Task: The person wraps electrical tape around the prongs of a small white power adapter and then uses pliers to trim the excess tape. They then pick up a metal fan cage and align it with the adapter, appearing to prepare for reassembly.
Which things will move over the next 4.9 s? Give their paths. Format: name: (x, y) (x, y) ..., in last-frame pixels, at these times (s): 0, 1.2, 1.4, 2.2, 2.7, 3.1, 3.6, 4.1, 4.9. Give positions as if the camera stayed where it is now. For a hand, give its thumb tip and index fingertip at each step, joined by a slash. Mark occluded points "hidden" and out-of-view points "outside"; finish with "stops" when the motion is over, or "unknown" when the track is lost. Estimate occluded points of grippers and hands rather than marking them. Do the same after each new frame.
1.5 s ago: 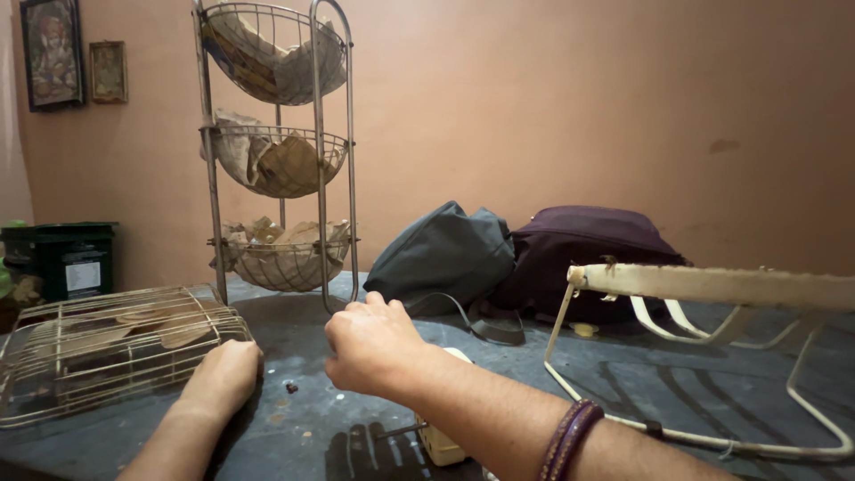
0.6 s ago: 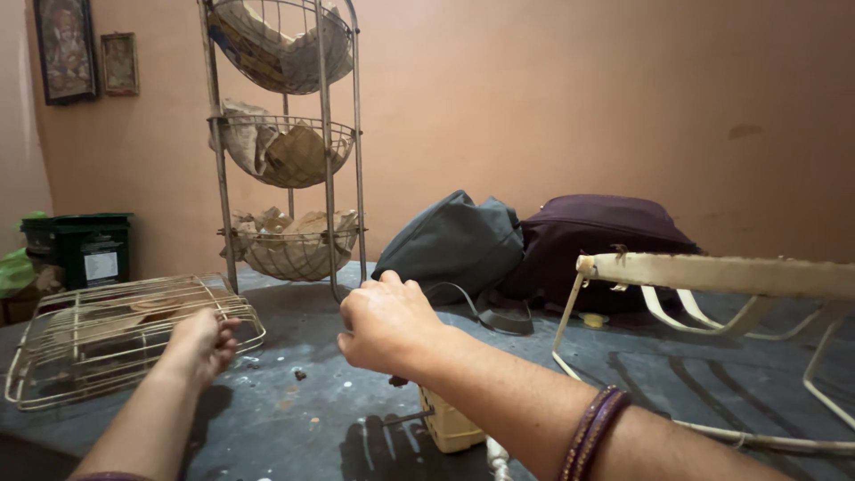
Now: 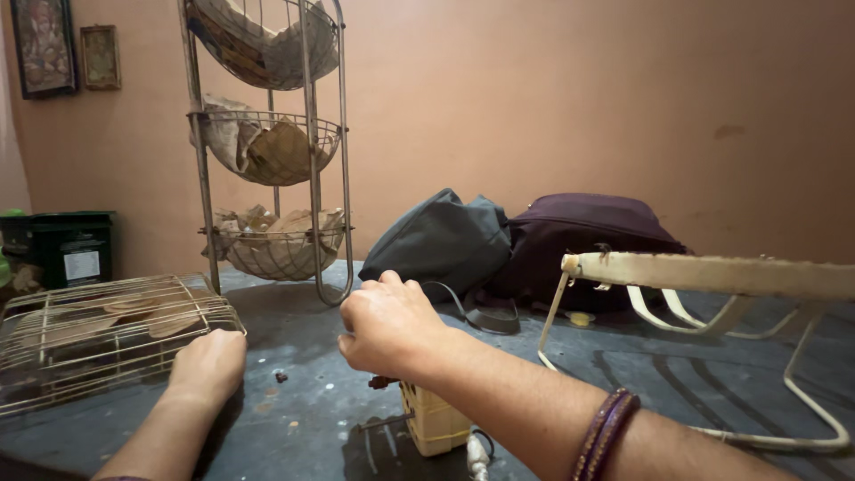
cream metal fan frame with stand: (708, 318) (708, 318) (708, 318) (705, 295) (708, 291) (699, 291) (699, 290) (696, 291) (704, 305)
left hand: (231, 351)/(233, 355) (496, 231)/(495, 237) (565, 221)/(555, 229) (567, 285)/(555, 278) (586, 283)/(574, 269) (583, 280)/(573, 267) (582, 282)/(571, 265) (583, 280)/(570, 264) (522, 233)/(542, 262)
right hand: (347, 345)/(362, 335) (514, 230)/(513, 229) (601, 218)/(600, 214) (632, 310)/(624, 301) (586, 279)/(585, 273) (580, 274)/(578, 268) (572, 273)/(569, 268) (575, 272)/(569, 269) (587, 275)/(578, 275)

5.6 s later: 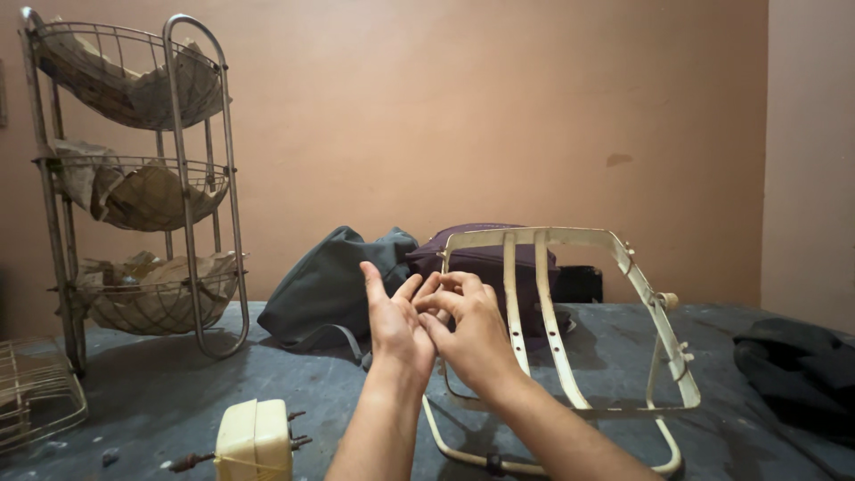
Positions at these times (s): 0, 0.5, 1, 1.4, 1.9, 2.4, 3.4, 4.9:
left hand: (359, 266)/(419, 275) (428, 277)/(426, 270) (442, 315)/(432, 294) stops
right hand: (423, 321)/(420, 305) (474, 288)/(472, 285) (462, 307)/(458, 300) (450, 299)/(448, 293) (449, 301)/(445, 293) (449, 300)/(446, 295) (448, 290)/(447, 317) (467, 262)/(448, 297)

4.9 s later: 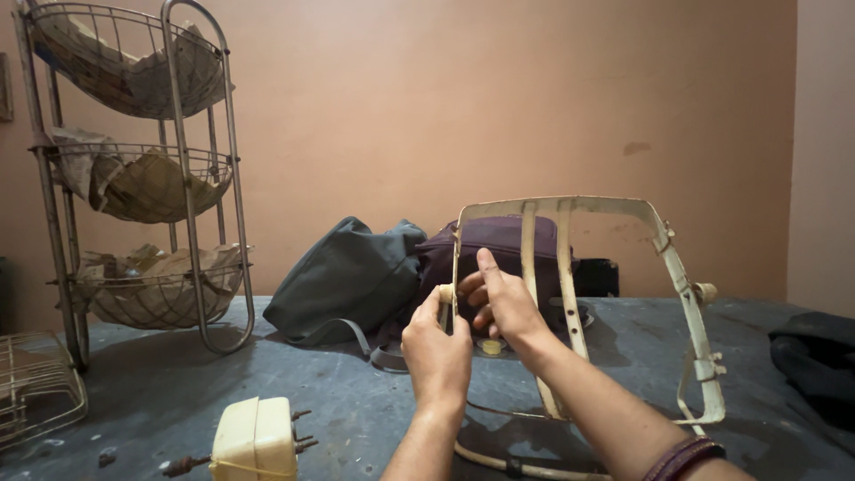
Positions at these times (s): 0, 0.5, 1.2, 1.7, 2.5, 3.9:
right hand: (488, 254)/(466, 292) (486, 252)/(464, 296) (459, 291)/(458, 293) (463, 287)/(459, 289) (459, 285)/(451, 298) (523, 328)/(511, 307)

